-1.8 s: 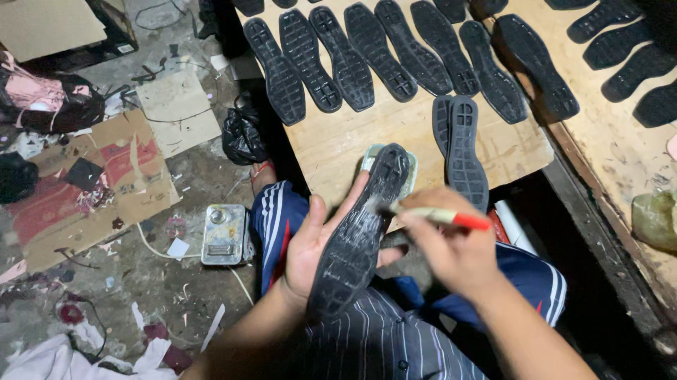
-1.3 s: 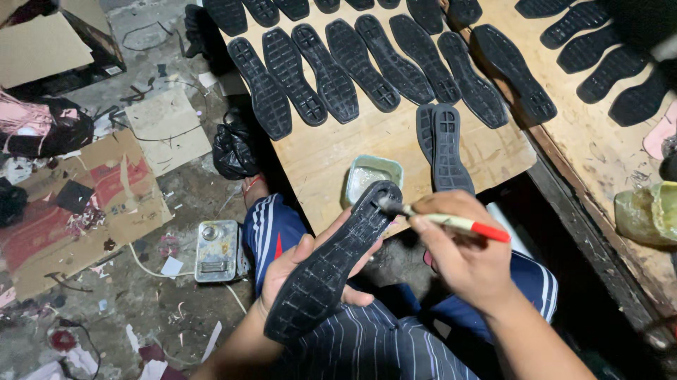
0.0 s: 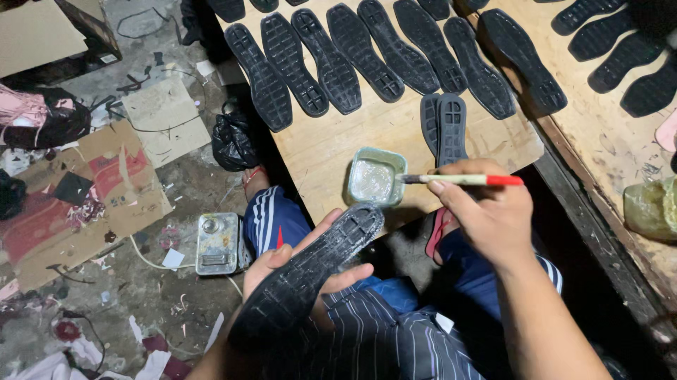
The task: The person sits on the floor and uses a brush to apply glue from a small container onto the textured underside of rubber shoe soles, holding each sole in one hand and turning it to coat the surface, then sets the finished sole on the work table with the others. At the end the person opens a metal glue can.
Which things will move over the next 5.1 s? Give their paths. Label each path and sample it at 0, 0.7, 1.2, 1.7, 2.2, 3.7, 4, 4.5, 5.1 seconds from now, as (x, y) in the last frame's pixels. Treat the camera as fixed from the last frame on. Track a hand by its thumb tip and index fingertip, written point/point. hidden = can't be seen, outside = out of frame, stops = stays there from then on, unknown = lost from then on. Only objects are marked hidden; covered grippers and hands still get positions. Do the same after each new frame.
black rubber shoe sole: (305, 277) (306, 275) (305, 268) (300, 260) (309, 267) (315, 262) (323, 261) (324, 243) (322, 221)
glue brush with red-tipped handle: (457, 179) (391, 178) (408, 172) (402, 185) (420, 227) (424, 245) (453, 215) (432, 231) (426, 224)
small pale green glue container: (377, 177) (375, 188) (379, 208) (379, 189) stops
left hand: (287, 249)/(343, 215) (284, 237)/(337, 220) (280, 240)/(329, 212) (276, 238)/(315, 202) (291, 241)/(337, 211) (287, 254)/(337, 207) (298, 248)/(350, 215) (274, 218)/(343, 196) (264, 208)/(345, 193)
right hand: (439, 189)/(443, 178) (385, 181)/(393, 172) (403, 176)/(398, 172) (399, 191)/(398, 183) (405, 237)/(406, 224) (406, 245)/(411, 232) (428, 214)/(434, 202) (404, 243)/(406, 228) (412, 225)/(413, 209)

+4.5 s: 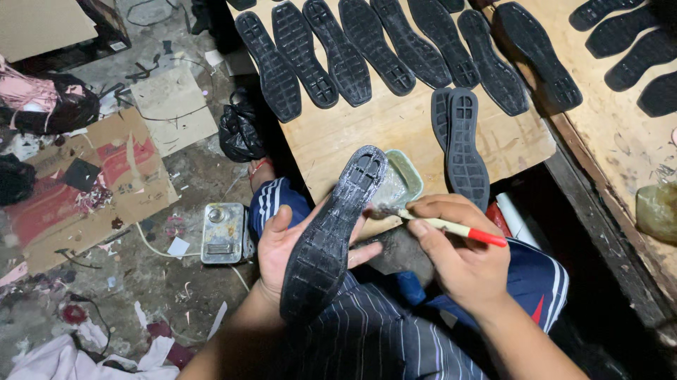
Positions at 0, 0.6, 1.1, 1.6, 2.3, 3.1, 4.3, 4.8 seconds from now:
black rubber shoe sole: (331, 234) (330, 212) (327, 185) (322, 158) (363, 189) (334, 230) (367, 270) (387, 275)
glue brush with red-tipped handle: (442, 225) (437, 216) (406, 285) (401, 308) (394, 291) (449, 194) (423, 195) (423, 195)
left hand: (282, 207)/(352, 187) (272, 197)/(354, 185) (268, 169)/(339, 152) (264, 144)/(328, 112) (303, 167)/(385, 154) (271, 210)/(352, 199) (313, 225)/(399, 245) (339, 212)/(411, 258)
right hand: (413, 237)/(415, 222) (421, 219)/(422, 202) (385, 288)/(384, 276) (371, 310)/(373, 290) (367, 306)/(373, 284) (443, 184)/(449, 184) (436, 279)/(429, 208) (471, 302)/(468, 244)

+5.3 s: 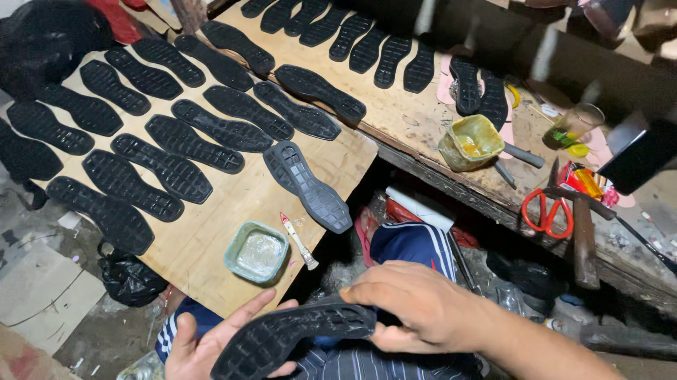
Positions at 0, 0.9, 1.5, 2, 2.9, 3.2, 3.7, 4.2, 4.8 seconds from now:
black rubber shoe sole: (292, 330) (549, 75) (530, 96) (521, 117) stops
red and silver metal glue can: hidden hidden hidden hidden (454, 346) (447, 345) (446, 312) (475, 286) (429, 333)
left hand: (179, 311)/(275, 296) (205, 314)/(239, 295) (208, 308)/(237, 285) (185, 322)/(209, 299) (199, 317)/(230, 310) (203, 316)/(230, 317) (211, 315)/(229, 329) (265, 319)/(279, 308) (316, 342)/(324, 305)
right hand: (375, 331)/(351, 295) (548, 102)/(563, 82) (521, 108)/(555, 101) (509, 135)/(535, 143) (477, 355)/(482, 359) (465, 354)/(471, 354) (466, 309)/(466, 310) outside/(496, 367) outside

